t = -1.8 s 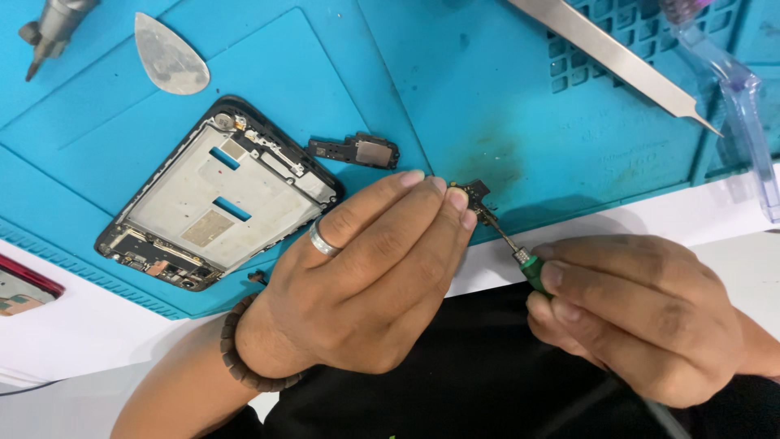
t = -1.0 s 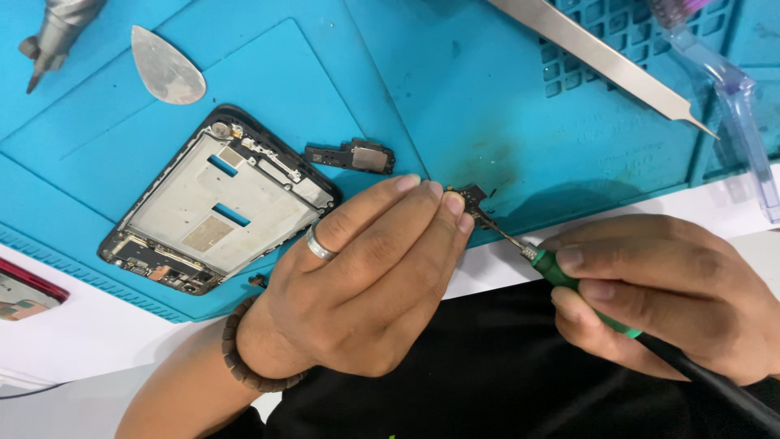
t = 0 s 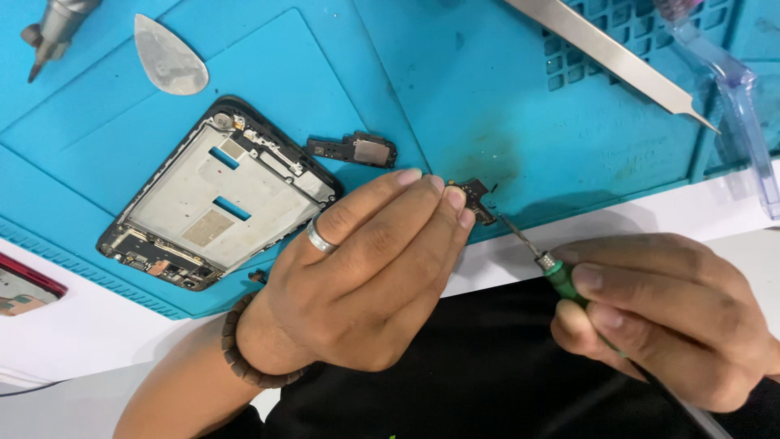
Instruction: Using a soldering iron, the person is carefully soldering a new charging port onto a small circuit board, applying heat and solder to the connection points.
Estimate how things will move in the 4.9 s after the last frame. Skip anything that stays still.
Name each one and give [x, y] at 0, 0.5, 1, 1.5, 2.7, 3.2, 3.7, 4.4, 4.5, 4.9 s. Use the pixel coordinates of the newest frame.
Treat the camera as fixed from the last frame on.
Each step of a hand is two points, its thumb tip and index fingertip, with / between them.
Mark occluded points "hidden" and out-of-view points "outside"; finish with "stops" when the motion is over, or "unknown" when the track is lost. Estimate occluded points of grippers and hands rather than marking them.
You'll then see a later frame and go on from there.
green-handled soldering iron: [578, 296] [635, 298] [639, 294] [612, 281] [580, 272] [594, 277] stops
small black circuit board: [470, 196] [473, 204] [466, 203] [466, 213] [444, 206] stops
left hand: [457, 219]/[466, 210] [456, 231]/[463, 218] [451, 210]/[475, 210] [435, 192]/[452, 193] [425, 246]/[440, 220] [423, 239]/[439, 217] [425, 240]/[436, 222] [428, 232]/[439, 219] [424, 238]/[440, 220] [430, 226]/[437, 218]
right hand: [562, 313]/[599, 310] [609, 290]/[652, 274] [612, 301]/[667, 281] [583, 299]/[605, 273] [558, 283]/[573, 264] [575, 292]/[591, 258] [570, 288]/[587, 257] [570, 286]/[587, 254] [568, 287]/[583, 252] [569, 287]/[582, 258]

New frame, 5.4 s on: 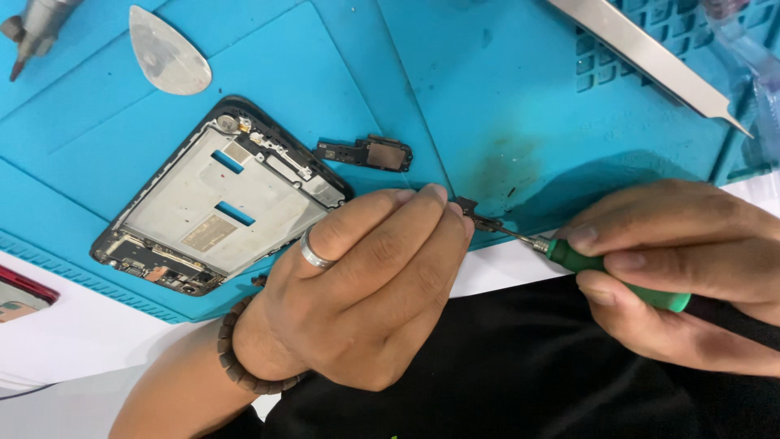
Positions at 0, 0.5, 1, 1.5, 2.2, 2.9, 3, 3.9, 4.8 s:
green-handled soldering iron: [612, 273] [608, 275] [611, 275] [611, 274] [647, 281] [690, 259] [684, 267] outside [690, 298]
small black circuit board: [470, 212] [469, 212] [469, 212] [469, 211] [473, 212] [495, 240] [503, 253] [519, 324] [550, 290]
left hand: [455, 240]/[462, 221] [448, 251]/[460, 222] [447, 258]/[463, 223] [452, 251]/[463, 223] [457, 239]/[461, 225] [499, 261]/[477, 224] [499, 262]/[485, 233] [483, 344]/[500, 308] [503, 294]/[532, 297]
right hand: [591, 292]/[609, 258] [583, 287]/[607, 260] [585, 286]/[612, 263] [589, 284]/[604, 258] [627, 304]/[667, 268] [660, 259]/[706, 259] [650, 273]/[700, 270] outside [659, 296]/[702, 288]

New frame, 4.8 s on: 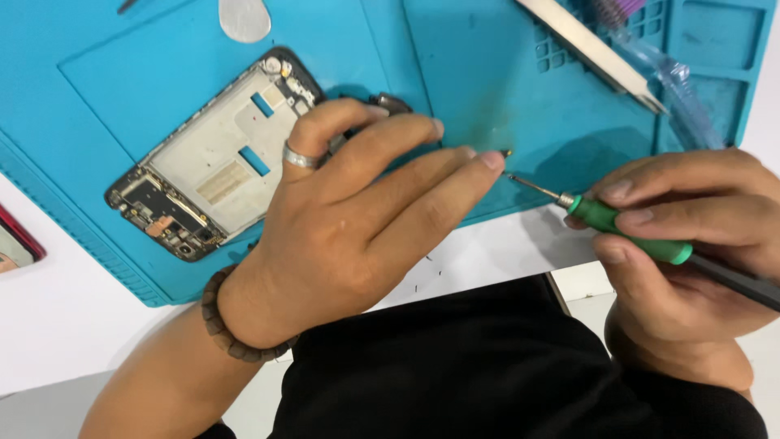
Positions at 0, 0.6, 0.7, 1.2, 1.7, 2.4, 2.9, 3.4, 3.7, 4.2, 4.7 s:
green-handled soldering iron: [626, 229] [570, 227] [571, 228] [573, 228] [571, 233] [568, 236] stops
small black circuit board: [505, 155] [464, 176] [464, 176] [487, 168] [494, 167] [502, 164] [504, 162] [501, 166] [504, 161] [501, 169] [498, 177]
left hand: [470, 168]/[492, 162] [427, 141]/[414, 185] [419, 140]/[432, 174] [417, 132]/[441, 169] [474, 153]/[486, 154] [491, 141]/[505, 149] [508, 140]/[509, 146] [522, 138]/[509, 145] [510, 142]/[508, 143] [497, 145]/[495, 146] [465, 89]/[444, 151]
right hand: [603, 232]/[634, 219] [548, 224]/[573, 216] [544, 222]/[572, 217] [551, 222]/[580, 215] [545, 225]/[575, 220] [545, 228]/[575, 224] [543, 236]/[576, 229] [540, 232]/[570, 229] [533, 226]/[566, 233] stops

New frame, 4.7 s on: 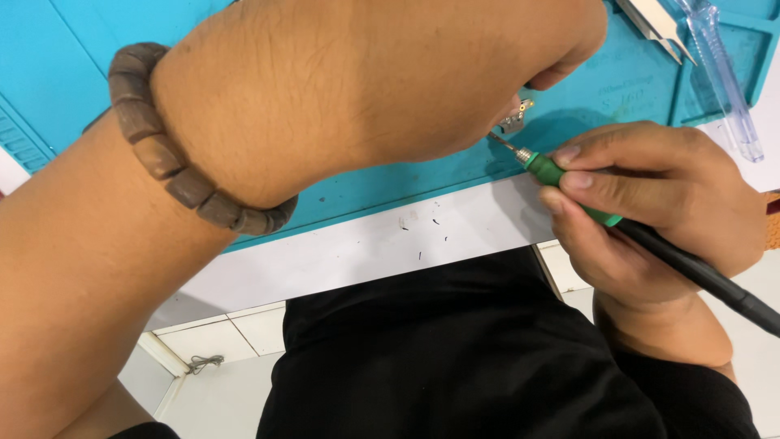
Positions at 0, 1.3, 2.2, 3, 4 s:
green-handled soldering iron: [573, 190] [582, 186] [578, 184] [570, 191] [586, 181]
left hand: [480, 28]/[460, 82] [494, 78]/[502, 92] [514, 64]/[466, 83] [482, 25]/[464, 76] [497, 10]/[456, 77]
right hand: [546, 181]/[577, 181] [558, 173]/[587, 177] [548, 169]/[578, 176] [548, 178]/[579, 180] [552, 169]/[593, 171]

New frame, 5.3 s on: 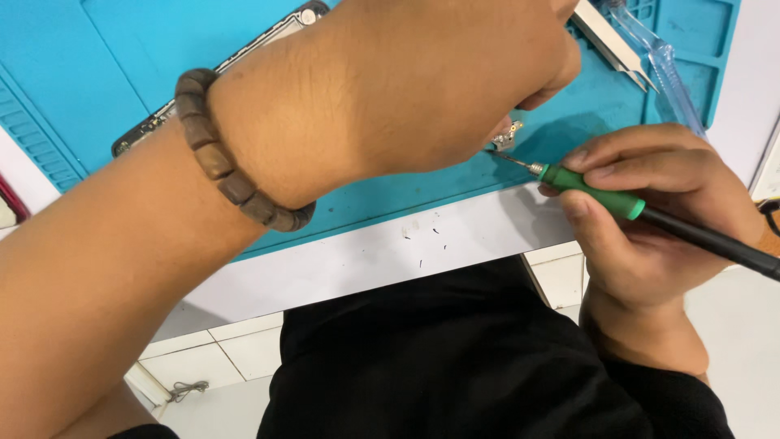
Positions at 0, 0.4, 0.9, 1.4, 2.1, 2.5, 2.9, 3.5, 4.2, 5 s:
green-handled soldering iron: [592, 193] [612, 193] [693, 188] [732, 187] [704, 200] [689, 186] [659, 196] [627, 177] [619, 172] [611, 170]
small black circuit board: [505, 137] [522, 120] [522, 141] [513, 164] [514, 140] [508, 129] [521, 141] [520, 117] [515, 107] [514, 108]
left hand: [500, 69]/[454, 107] [508, 83]/[460, 103] [466, 57]/[455, 129] [523, 172]/[483, 131] [399, 147]/[533, 149] [473, 156]/[482, 136] [509, 142]/[512, 159] [513, 175]/[505, 144] [511, 155]/[507, 134] [514, 149]/[507, 130]
right hand: [559, 177]/[603, 174] [571, 183]/[619, 178] [666, 168]/[716, 172] [719, 169]/[755, 171] [682, 184]/[717, 186] [649, 174]/[694, 168] [630, 183]/[659, 172] [594, 153]/[620, 151] [583, 160]/[608, 150] [575, 160]/[601, 153]

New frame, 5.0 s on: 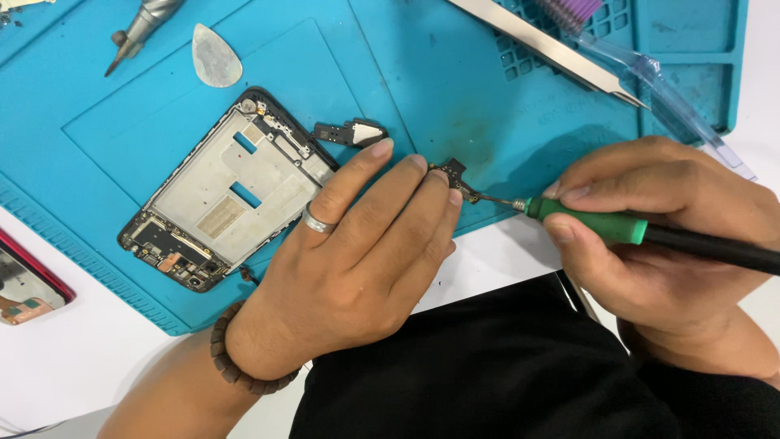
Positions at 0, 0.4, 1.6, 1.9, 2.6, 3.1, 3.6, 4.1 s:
green-handled soldering iron: [585, 219] [581, 236] [572, 248] [587, 241] [580, 243] [585, 233] stops
left hand: [454, 227]/[453, 198] [457, 210]/[450, 204] [453, 207]/[450, 198] [454, 208]/[450, 197] [452, 211]/[452, 197] [457, 200]/[449, 201] stops
right hand: [543, 210]/[574, 199] [534, 226]/[563, 214] [538, 255]/[559, 226] [548, 247]/[561, 217] [548, 253]/[556, 220] [543, 232]/[570, 216] [541, 239]/[559, 223] [543, 236]/[566, 223]

